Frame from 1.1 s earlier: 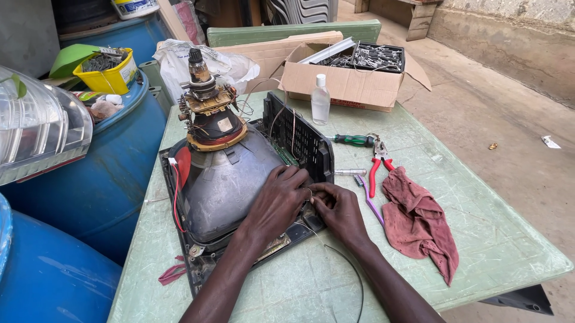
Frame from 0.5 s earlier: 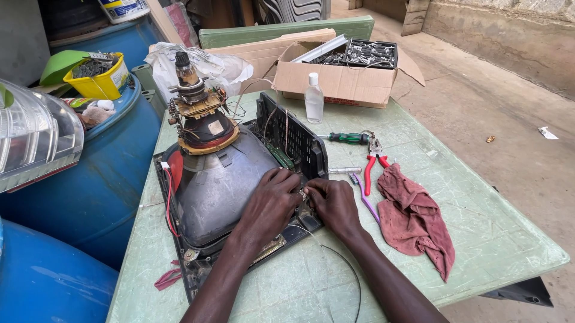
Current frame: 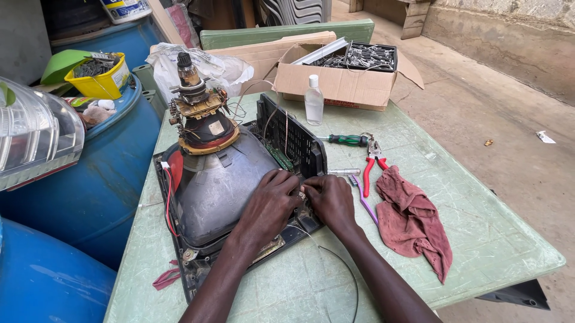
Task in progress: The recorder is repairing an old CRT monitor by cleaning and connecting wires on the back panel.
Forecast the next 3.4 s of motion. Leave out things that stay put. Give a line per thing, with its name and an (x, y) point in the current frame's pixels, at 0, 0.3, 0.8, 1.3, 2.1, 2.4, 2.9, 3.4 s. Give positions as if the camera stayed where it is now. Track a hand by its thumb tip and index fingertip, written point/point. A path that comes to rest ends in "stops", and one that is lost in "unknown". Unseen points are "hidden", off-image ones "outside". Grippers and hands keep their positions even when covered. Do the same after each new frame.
left hand: (291, 209)/(301, 206) (291, 207)/(299, 206) (293, 204)/(299, 199) (296, 203)/(296, 192) (281, 205)/(291, 189) (299, 199)/(303, 186) (298, 204)/(305, 183) (296, 198)/(299, 191)
right hand: (304, 188)/(305, 183) (305, 185)/(304, 179) (316, 193)/(312, 184) (306, 205)/(307, 190) (313, 197)/(309, 183) (309, 201)/(306, 187) (310, 200)/(307, 192) (312, 218)/(305, 207)

